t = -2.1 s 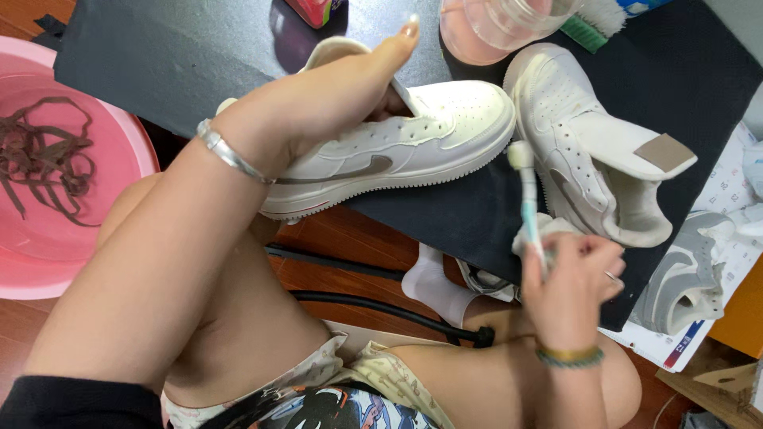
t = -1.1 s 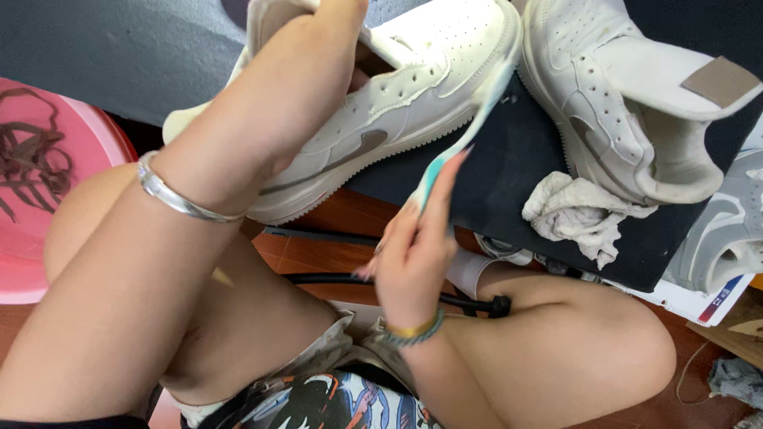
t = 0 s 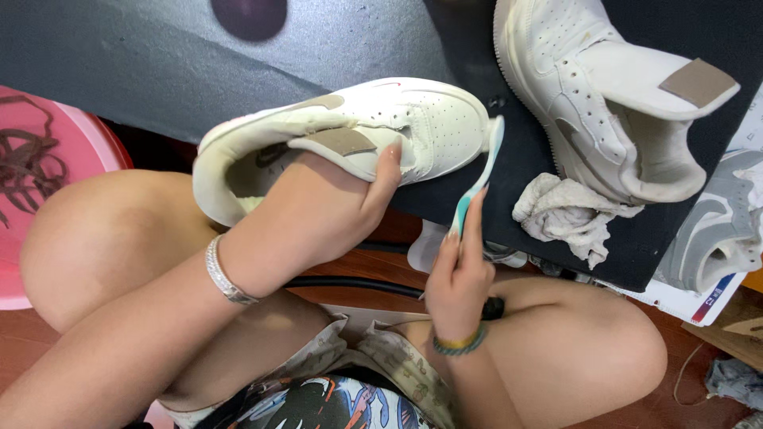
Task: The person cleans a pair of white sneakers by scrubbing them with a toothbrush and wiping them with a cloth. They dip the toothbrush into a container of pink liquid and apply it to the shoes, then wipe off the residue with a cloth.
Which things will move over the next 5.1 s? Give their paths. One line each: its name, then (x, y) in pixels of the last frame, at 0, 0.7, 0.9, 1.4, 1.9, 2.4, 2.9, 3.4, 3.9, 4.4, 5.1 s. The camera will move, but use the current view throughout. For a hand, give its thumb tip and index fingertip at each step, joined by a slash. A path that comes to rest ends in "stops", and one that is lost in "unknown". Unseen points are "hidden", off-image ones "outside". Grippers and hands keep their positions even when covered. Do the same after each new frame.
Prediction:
white sneaker with brown swoosh: (346, 137) (351, 132) (357, 133) (353, 125) (355, 123) (344, 126) (348, 129) (349, 134) (355, 131) (355, 128) (405, 132)
white and teal toothbrush: (472, 193) (458, 178) (486, 180) (453, 175) (487, 177) (471, 135) (457, 193) (503, 196) (500, 162) (490, 158) (470, 188)
left hand: (388, 168)/(389, 154) (399, 163)/(395, 165) (400, 157)/(394, 163) (402, 153)/(400, 157) (410, 157)/(403, 160) (404, 155)/(394, 163) (409, 163)/(396, 166) (411, 164)/(394, 170) (409, 160)/(400, 161) (409, 156)/(396, 162) (449, 229)/(398, 165)
right hand: (452, 238)/(481, 197) (458, 230)/(468, 186) (467, 222)/(476, 173) (462, 235)/(470, 186) (473, 229)/(480, 180) (481, 196)/(470, 142) (466, 233)/(460, 183) (490, 230)/(498, 184) (479, 205)/(486, 155) (468, 214)/(478, 167) (454, 231)/(466, 184)

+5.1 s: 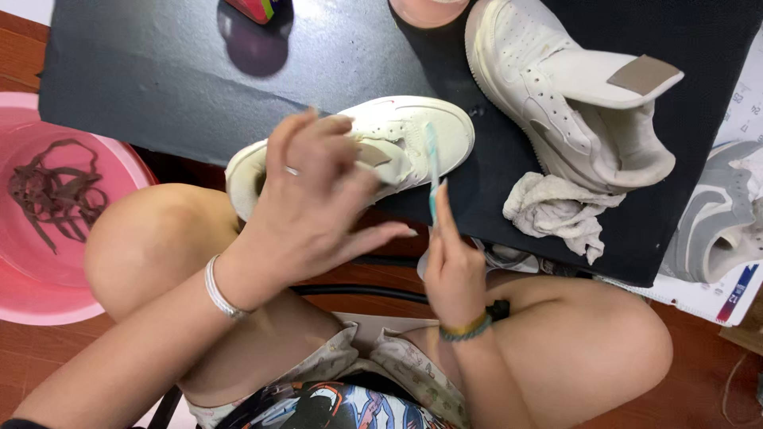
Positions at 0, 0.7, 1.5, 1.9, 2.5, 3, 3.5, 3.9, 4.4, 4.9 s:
white sneaker with brown swoosh: (370, 145) (355, 160) (333, 155) (333, 155) (333, 155) (333, 155) (335, 172) (349, 166) (347, 155) (351, 150)
white and teal toothbrush: (434, 191) (424, 230) (488, 172) (464, 165) stops
off-white cloth: (556, 212) (556, 212) (556, 212) (534, 195) (517, 320) (531, 282) (379, 116) (445, 124) (436, 111) (453, 133)
left hand: (416, 228)/(367, 174) (378, 198)/(382, 139) (396, 187)/(367, 78) (394, 235)/(403, 174) outside/(577, 302) (409, 257)/(401, 173) (304, 155)/(361, 123) (295, 160)/(351, 118) (309, 158)/(346, 115) (314, 157)/(349, 116)
right hand: (442, 237)/(449, 191) (437, 261)/(442, 217) (490, 210)/(508, 166) (518, 207)/(545, 183) (528, 350)/(533, 307) (595, 293)/(563, 246) (371, 134)/(381, 126) (452, 146)/(463, 106) (430, 173)/(412, 124) (483, 168)/(481, 115)

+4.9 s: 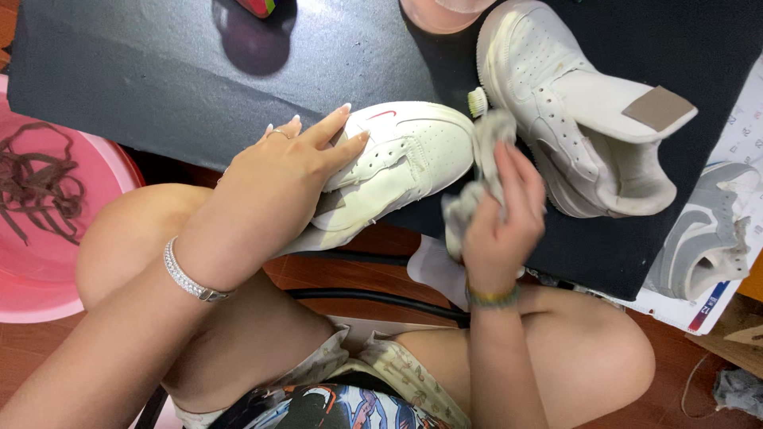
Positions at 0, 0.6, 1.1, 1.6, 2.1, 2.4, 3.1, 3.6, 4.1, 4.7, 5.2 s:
white sneaker with brown swoosh: (364, 173) (372, 172) (367, 176) (374, 160) (375, 173) (371, 136) (357, 151) (356, 163) (353, 136) (324, 145) (327, 140)
white and teal toothbrush: (479, 113) (479, 113) (479, 113) (479, 113) (479, 113) (500, 181) (508, 156) (457, 232) (482, 184) outside outside
off-white cloth: (483, 173) (386, 253) (413, 217) (568, 217) (508, 234) stops
left hand: (323, 176)/(360, 135) (312, 182)/(361, 134) (301, 184)/(357, 129) (314, 148)/(344, 118) (332, 186)/(388, 162) (342, 188)/(381, 166) (316, 225)/(319, 208) (288, 146)/(314, 144) (319, 48)/(335, 74) (286, 69)/(289, 67) (294, 66)/(279, 81)
right hand: (494, 191)/(495, 139) (407, 262)/(418, 227) (394, 234)/(416, 196) (572, 227)/(560, 204) (487, 190)/(505, 187) (488, 197)/(506, 194) (505, 187)/(506, 188) (475, 256)/(464, 255) (495, 229)/(510, 220) outside outside

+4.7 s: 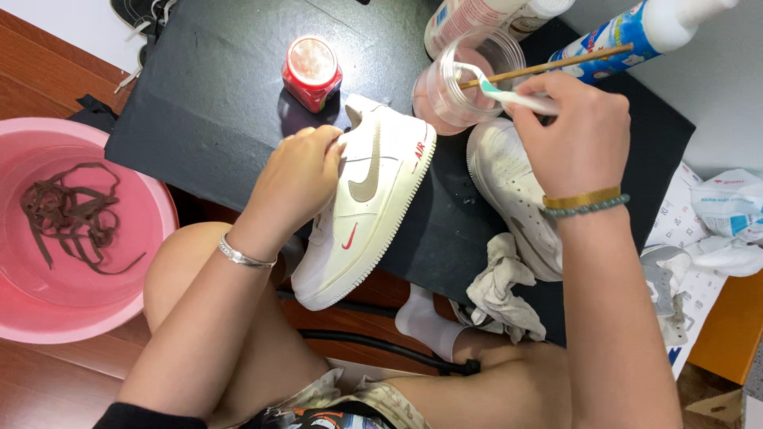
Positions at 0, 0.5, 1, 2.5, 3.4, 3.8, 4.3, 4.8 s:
white sneaker with brown swoosh: (364, 197) (363, 195) (386, 199) (391, 200) (385, 200) (389, 197) stops
white and teal toothbrush: (501, 94) (496, 98) (530, 128) (512, 144) (451, 206) (445, 249) (440, 265) (412, 266)
left hand: (342, 141)/(340, 139) (342, 138)/(327, 147) (375, 146)/(370, 160) (379, 140)/(374, 158) (377, 141)/(375, 160) (379, 140)/(378, 156) (382, 138)/(380, 153) (379, 132)/(379, 152)
right hand: (514, 104)/(526, 92) (510, 109)/(524, 96) (552, 159)/(559, 153) (532, 189)/(515, 182) (463, 228)/(462, 219) (454, 268)/(453, 253) (446, 284)/(446, 262) (424, 284)/(426, 260)

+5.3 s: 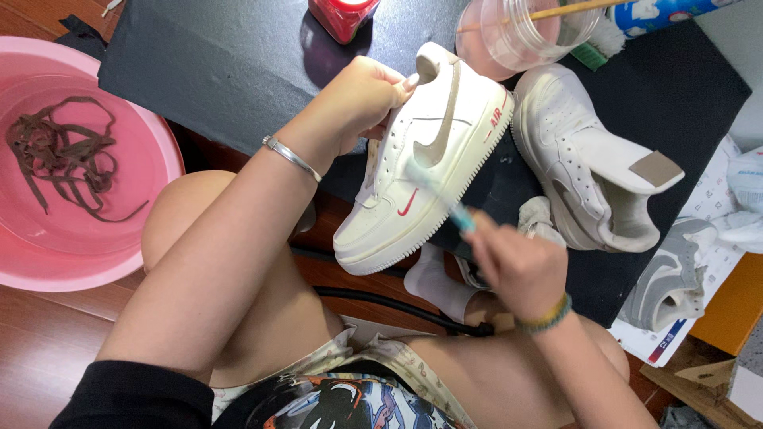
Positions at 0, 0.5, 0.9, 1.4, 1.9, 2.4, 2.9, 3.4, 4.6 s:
white sneaker with brown swoosh: (426, 161) (428, 166) (430, 170) (446, 177) (447, 175) (445, 162) (441, 163) (442, 168) (429, 156)
white and teal toothbrush: (459, 216) (478, 202) (471, 193) (441, 260) (464, 268) (437, 290) (485, 229) (459, 265) (480, 163)
left hand: (418, 86)/(423, 106) (405, 46)/(418, 114) (397, 28)/(429, 114) (460, 107)/(451, 140) (467, 121)/(446, 141) (445, 103)/(429, 125) (443, 109)/(435, 128) (443, 110)/(430, 128) (429, 76)/(440, 98)
right hand: (473, 228)/(474, 213) (489, 223)/(492, 211) (480, 212)/(486, 202) (458, 281)/(465, 266) (476, 287)/(479, 292) (459, 298)/(458, 294) (478, 267)/(481, 279) (471, 282)/(474, 278) (491, 188)/(489, 184)

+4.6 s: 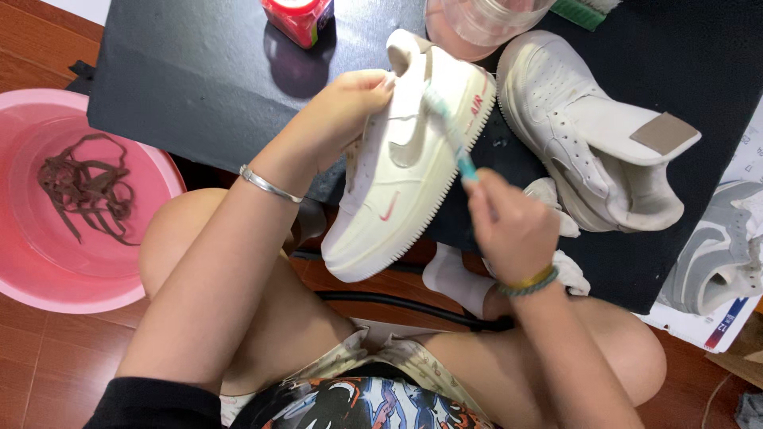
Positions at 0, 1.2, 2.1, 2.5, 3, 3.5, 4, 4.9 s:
white sneaker with brown swoosh: (408, 157) (457, 110) (441, 194) (449, 206) (444, 185) (462, 171) (508, 154) (501, 125)
white and teal toothbrush: (463, 158) (600, 66) outside (496, 2) (563, 62) (630, 87) (567, 213) (582, 217)
left hand: (394, 77)/(413, 96) (411, 134)/(410, 145) (380, 246)/(389, 231) (400, 264)/(408, 245) (404, 243)/(412, 237) (370, 212)/(427, 149) (369, 146)/(485, 126) (431, 153)/(479, 140)
right hand: (476, 184)/(475, 180) (607, 114)/(622, 93) (542, 6)/(543, 15) outside/(511, 1) (596, 81)/(587, 79) (667, 127)/(611, 135) (588, 279)/(572, 253) (580, 282)/(591, 243)

